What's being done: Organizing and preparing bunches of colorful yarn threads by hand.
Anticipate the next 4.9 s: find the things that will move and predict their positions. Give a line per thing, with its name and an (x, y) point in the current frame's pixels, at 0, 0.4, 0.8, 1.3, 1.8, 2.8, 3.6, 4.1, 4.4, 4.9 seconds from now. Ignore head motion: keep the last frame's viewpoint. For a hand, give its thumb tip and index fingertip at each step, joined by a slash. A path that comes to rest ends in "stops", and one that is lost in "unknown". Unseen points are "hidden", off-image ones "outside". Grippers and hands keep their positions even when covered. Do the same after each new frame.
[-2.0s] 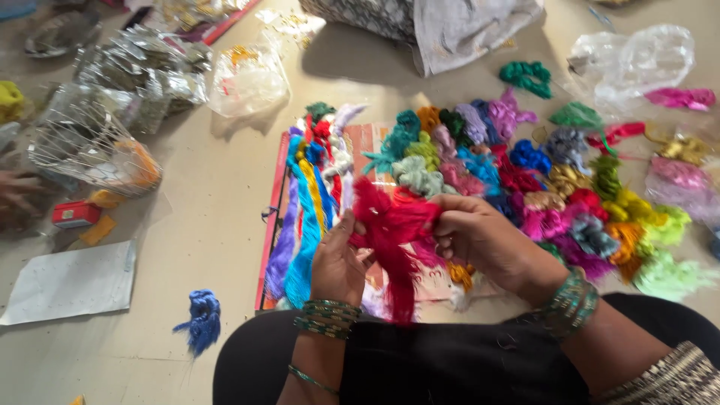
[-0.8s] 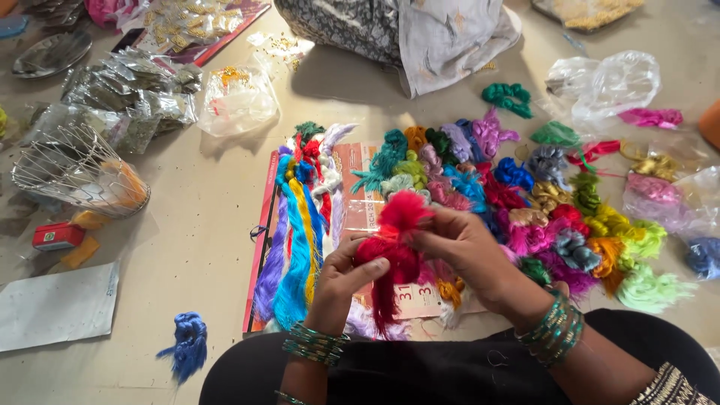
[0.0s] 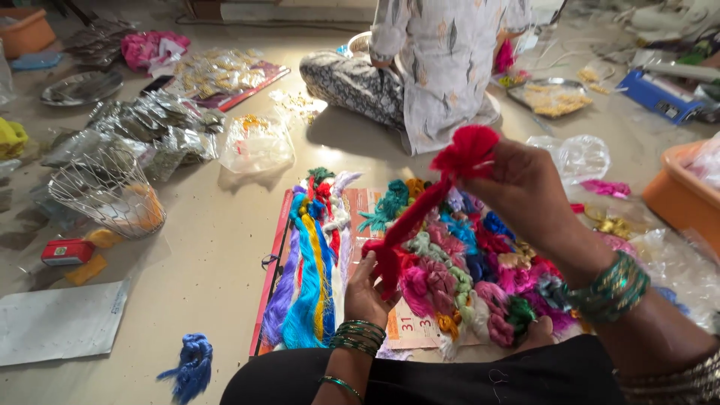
red yarn bunch: (424, 206) (429, 192) (427, 185) (456, 160) (460, 232) (465, 270) (454, 226) (453, 230) (491, 250) (446, 227)
left hand: (370, 254)/(378, 251) (398, 294)/(367, 262) (378, 291)/(371, 267) (387, 318)/(384, 299) (417, 324)/(414, 331) (377, 273)/(373, 262) (453, 231)/(447, 231) (417, 313)/(412, 293) (435, 239)/(408, 184) (419, 271)/(408, 267)
right hand: (459, 177)/(448, 156) (475, 143)/(468, 125) (457, 130)/(444, 112) (497, 45)/(487, 25) (485, 167)/(464, 154) (476, 213)/(454, 190) (494, 147)/(482, 144) (502, 163)/(495, 149) (497, 172)/(497, 155) (502, 160)/(489, 151)

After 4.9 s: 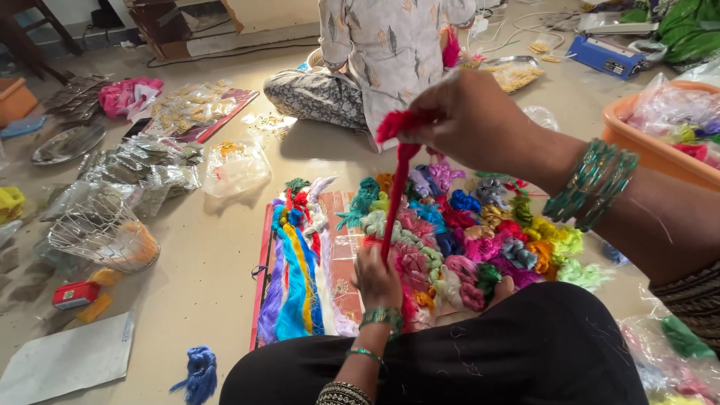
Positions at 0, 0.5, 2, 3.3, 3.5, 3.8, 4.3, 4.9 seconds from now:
red yarn bunch: (395, 205) (416, 225) (434, 236) (446, 224) (447, 228) (454, 234) (412, 237) (448, 242)
left hand: (388, 251)/(380, 249) (405, 305)/(387, 254) (420, 322)/(408, 268) (411, 276)/(404, 268) (409, 274)/(402, 270) (417, 289)/(416, 281) (457, 248)/(425, 184) (419, 299)/(421, 298)
right hand: (407, 137)/(398, 132) (416, 153)/(409, 142) (435, 181)/(432, 167) (452, 170)/(453, 179) (480, 208)/(472, 190) (461, 227)/(451, 212) (404, 223)/(400, 196) (434, 223)/(430, 201)

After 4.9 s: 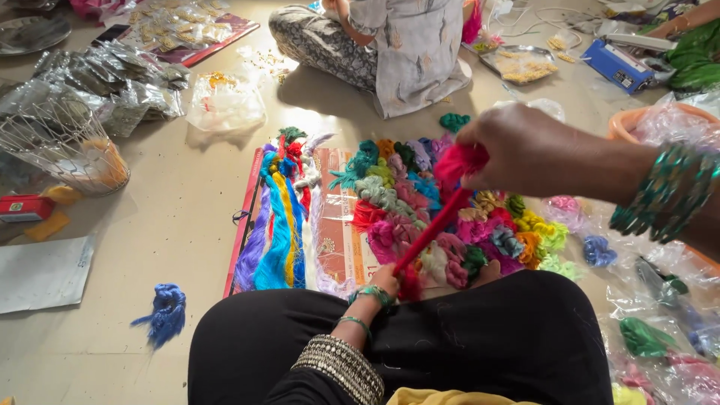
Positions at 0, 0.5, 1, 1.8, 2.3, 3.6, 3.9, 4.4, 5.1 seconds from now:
red yarn bunch: (448, 214) (467, 225) (423, 202) (449, 145) (474, 162) (483, 197) (491, 181) (548, 203) (520, 165)
left hand: (401, 267)/(402, 267) (333, 266)/(334, 249) (480, 169)/(485, 95) (420, 211)/(422, 215) (407, 267)/(409, 273) (523, 142)/(513, 124) (432, 224)/(435, 219) (387, 280)/(388, 272) (515, 168)/(512, 166)
right hand: (460, 187)/(457, 165) (476, 193)/(478, 171) (449, 141)/(442, 118) (487, 67)/(486, 50) (562, 72)/(560, 61) (505, 103)/(514, 87) (551, 101)/(551, 72) (579, 124)/(577, 104) (562, 117)/(559, 94)

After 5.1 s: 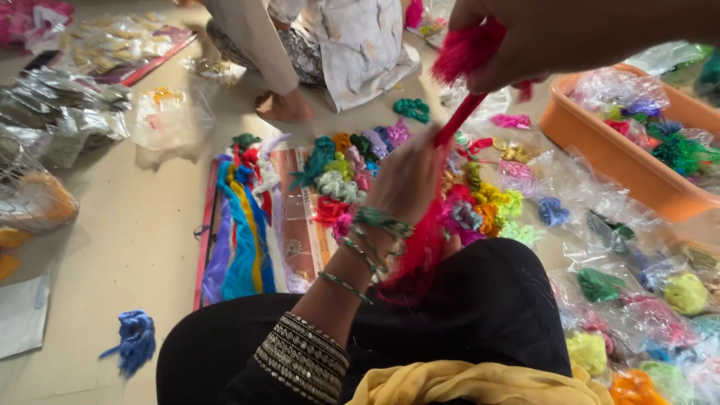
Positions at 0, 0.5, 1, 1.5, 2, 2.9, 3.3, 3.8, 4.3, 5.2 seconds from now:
red yarn bunch: (446, 141) (448, 164) (479, 181) (453, 203) (447, 173) (465, 200) (469, 184) (442, 200) (436, 190) (418, 189)
left hand: (445, 144)/(443, 143) (379, 241)/(383, 226) (366, 262)/(368, 256) (525, 150)/(502, 96) (393, 230)/(394, 217) (299, 260)/(302, 258) (294, 217)/(272, 224) (500, 144)/(490, 114) (453, 165)/(445, 160) (421, 204)/(427, 212)
right hand: (468, 89)/(466, 69) (492, 101)/(478, 63) (503, 104)/(489, 63) (473, 116)/(471, 84) (491, 120)/(488, 95) (498, 143)/(506, 133) (499, 123)/(498, 98) (441, 134)/(459, 109) (458, 155)/(458, 126) (471, 161)/(449, 144)

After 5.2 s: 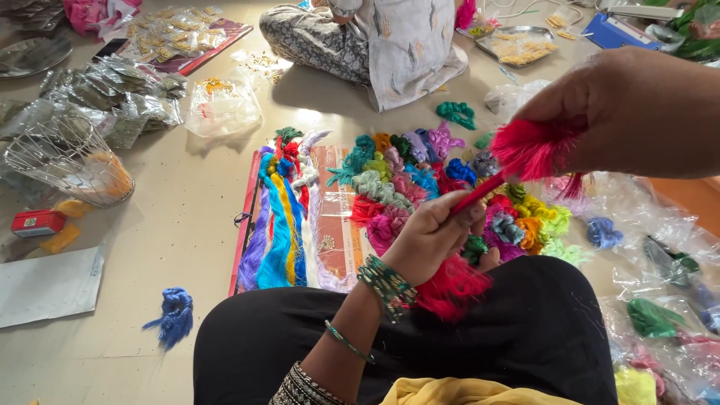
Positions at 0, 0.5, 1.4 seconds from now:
red yarn bunch: (475, 196) (484, 189) (477, 176)
left hand: (476, 211)/(481, 221) (415, 272)/(409, 252) (478, 187)/(478, 193)
right hand: (540, 171)/(514, 150) (565, 127)/(549, 99) (551, 137)/(530, 118)

